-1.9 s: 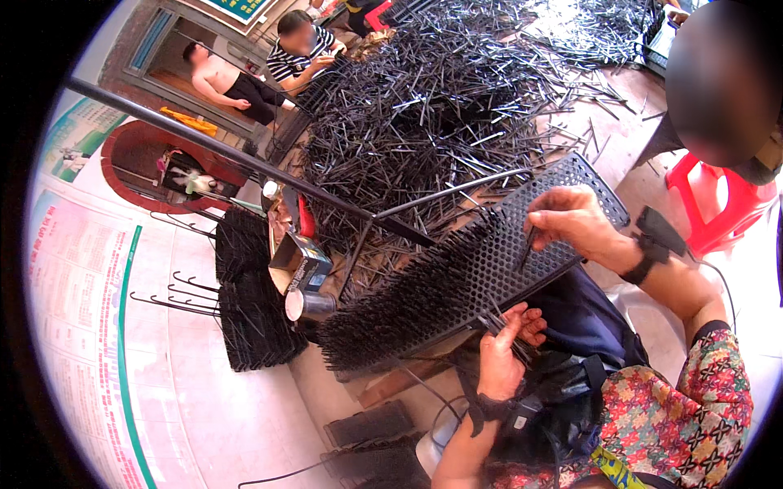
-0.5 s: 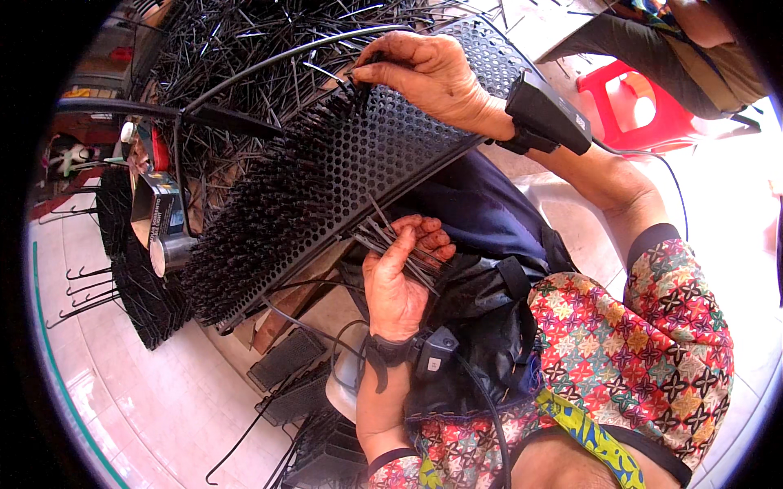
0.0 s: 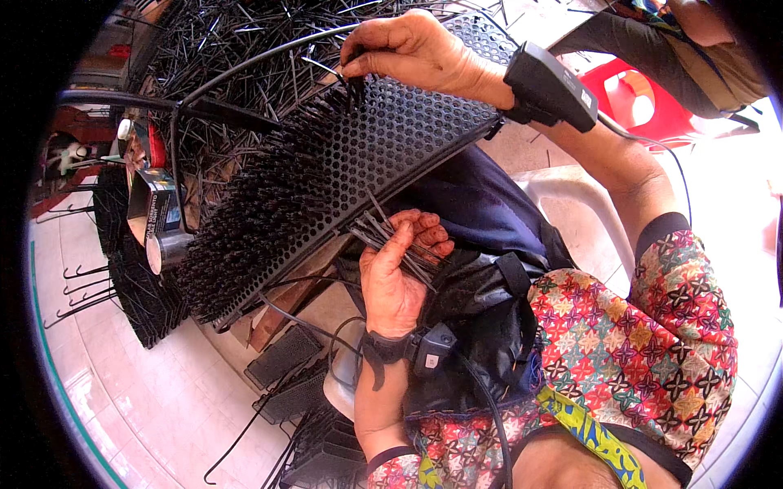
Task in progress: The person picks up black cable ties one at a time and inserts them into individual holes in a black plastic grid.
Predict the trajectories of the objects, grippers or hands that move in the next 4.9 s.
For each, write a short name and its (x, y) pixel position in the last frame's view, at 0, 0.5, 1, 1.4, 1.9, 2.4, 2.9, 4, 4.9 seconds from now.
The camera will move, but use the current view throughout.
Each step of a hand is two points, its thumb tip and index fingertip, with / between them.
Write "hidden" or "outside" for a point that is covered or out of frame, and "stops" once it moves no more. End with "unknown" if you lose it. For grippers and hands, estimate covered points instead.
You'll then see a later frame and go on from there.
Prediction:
few black cable ties: hidden hidden hidden hidden (400, 179) (408, 58) (359, 64) hidden hidden
left hand: (402, 227)/(415, 213) (407, 227)/(419, 213) (409, 225)/(421, 216) (403, 218)/(419, 202) (413, 221)/(445, 216) (389, 210)/(407, 195) (401, 217)/(413, 200) (408, 220)/(417, 197) (421, 228)/(436, 211)
right hand: (350, 72)/(341, 61) (342, 83)/(337, 73) (327, 93)/(326, 79) (317, 110)/(322, 94) (395, 210)/(402, 202) (407, 29)/(409, 32) (350, 66)/(359, 52) (328, 95)/(345, 77) (401, 171)/(408, 164)

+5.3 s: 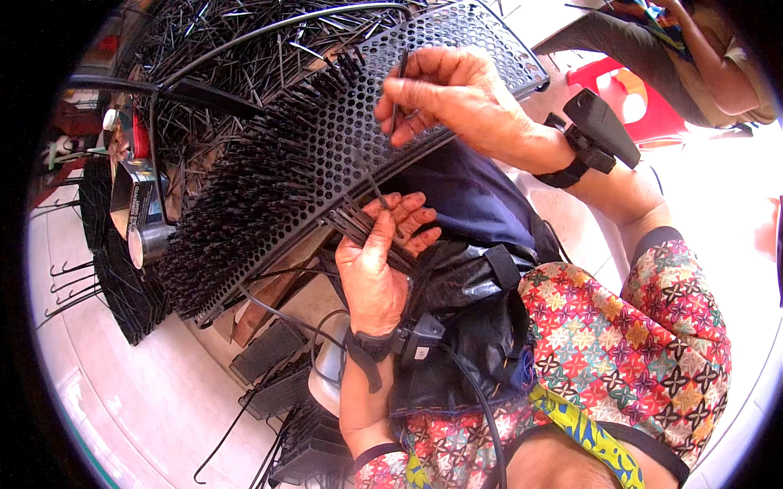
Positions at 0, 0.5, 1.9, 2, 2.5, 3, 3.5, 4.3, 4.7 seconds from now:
small bundle of black cable ties: (371, 235) (386, 228) (375, 222) (372, 223) (376, 224) (388, 231) (381, 228) (383, 226) (378, 230)
black cable tie: (398, 93) (333, 71) hidden hidden hidden hidden hidden hidden hidden
black cable tie: (377, 193) (387, 188) (378, 166) (367, 148) hidden hidden hidden hidden hidden
few black cable ties: hidden hidden hidden hidden hidden (375, 206) (324, 99) hidden hidden
left hand: (384, 211)/(397, 197) (392, 202)/(405, 187) (383, 199)/(401, 180) (378, 197)/(397, 179) (368, 206)/(390, 190) (389, 211)/(413, 197) (377, 204)/(400, 189) (382, 200)/(404, 185) (380, 210)/(403, 187)
right hand: (389, 88)/(388, 94) (330, 61)/(324, 40) (349, 131)/(351, 129) (344, 114)/(346, 113) (315, 111)/(316, 92) (367, 188)/(367, 173) (323, 59)/(331, 55) (300, 109)/(302, 98) (296, 140)/(294, 120)

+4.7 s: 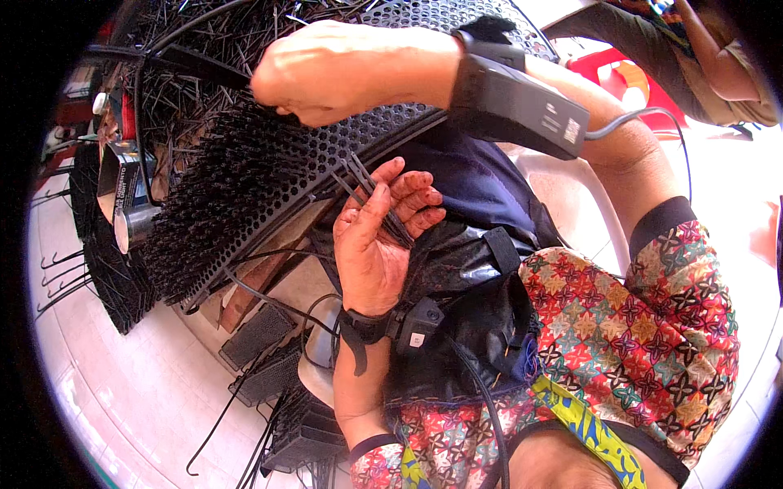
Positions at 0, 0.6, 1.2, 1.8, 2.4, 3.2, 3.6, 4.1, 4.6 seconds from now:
few black cable ties: hidden (400, 157) (367, 24) (364, 24) (358, 33) (329, 45) hidden hidden hidden
left hand: (381, 182)/(406, 159) (376, 171)/(403, 155) (366, 179)/(390, 164) unknown
right hand: (295, 105)/(293, 84) (380, 121)/(388, 123) outside outside (355, 16)/(357, 3) (334, 33)/(330, 31) (307, 51)/(305, 40) (327, 37)/(324, 27) (332, 61)/(337, 45)

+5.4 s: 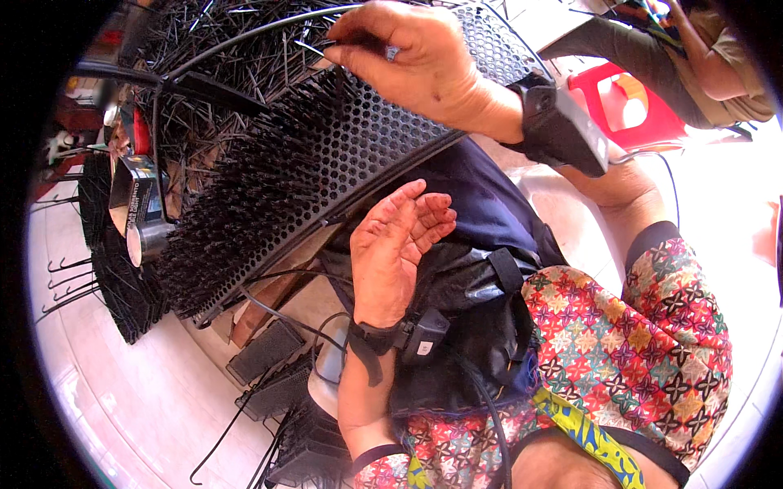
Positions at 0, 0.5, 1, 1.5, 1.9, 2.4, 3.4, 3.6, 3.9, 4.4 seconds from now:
left hand: (402, 202)/(421, 187) (398, 208)/(416, 190) (343, 179)/(352, 149) outside (327, 7)/outside (331, 84)/(382, 33) (341, 40)/(374, 6) outside outside outside
right hand: (332, 61)/(339, 43) (338, 123)/(329, 106) (448, 16)/(452, 9) (496, 17)/(496, 16) (503, 32)/(505, 30) (505, 36)/(508, 40) (499, 33)/(504, 30) (503, 33)/(505, 29) (502, 30)/(504, 27) outside

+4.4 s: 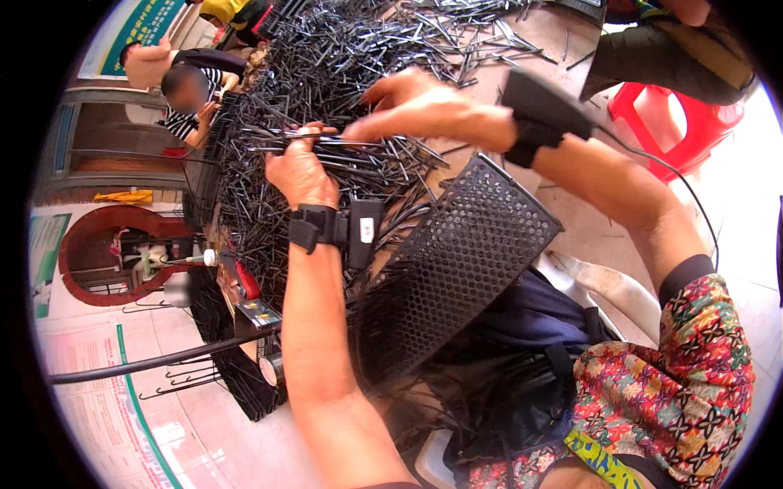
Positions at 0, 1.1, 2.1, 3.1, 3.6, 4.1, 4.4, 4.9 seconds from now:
large bundle of black cable ties: (306, 141) (329, 176) (441, 354) (463, 365) (470, 361) (476, 367) (468, 357) (466, 360)
black cable tie: hidden hidden (458, 256) (407, 264) hidden hidden hidden hidden
black cable tie: hidden hidden hidden hidden hidden (459, 348) (435, 297) hidden
black cable tie: hidden hidden hidden (482, 333) (491, 329) (519, 346) (495, 327) (490, 329)
left hand: (315, 128)/(309, 124) (335, 149)/(325, 153) (454, 329)/(459, 325) (478, 356)/(476, 349) (483, 352)/(480, 345) (498, 360)/(494, 349) (484, 349)/(482, 337) (479, 350)/(476, 339)
right hand: (368, 136)/(385, 114) (369, 196)/(365, 179) (430, 226)/(427, 238) (405, 272)/(399, 253) (423, 285)/(390, 281) (435, 330)/(427, 322) (431, 274)/(423, 265) (413, 291)/(408, 290)

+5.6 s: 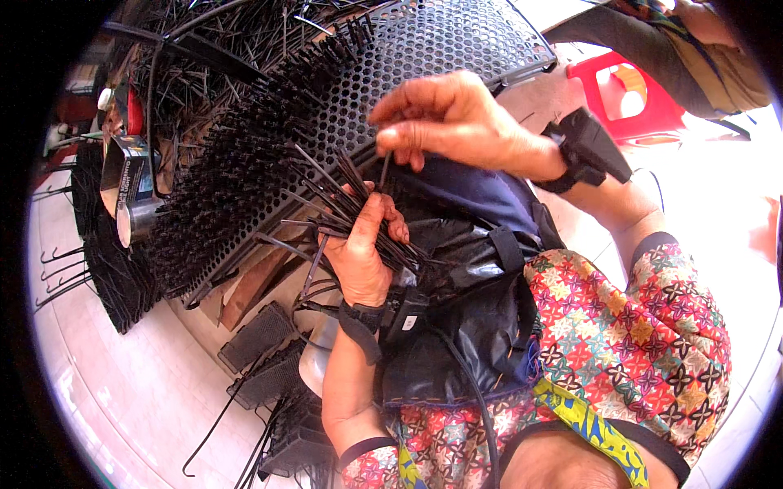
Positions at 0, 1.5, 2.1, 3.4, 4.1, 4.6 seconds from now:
large bundle of black cable ties: (361, 218) (387, 210) (382, 195) (377, 207) stops
few black cable ties: hidden (384, 166) (387, 108) (330, 49) hidden hidden
left hand: (376, 197)/(373, 187) (415, 201)/(411, 193) (402, 178)/(401, 166) (401, 196)/(399, 186) (394, 192)/(395, 176) (405, 190)/(402, 177)
right hand: (382, 129)/(375, 128) (365, 131)/(373, 146) (383, 83)/(382, 82) (339, 49)/(330, 39) (322, 50)/(340, 35) (353, 144)/(356, 126)

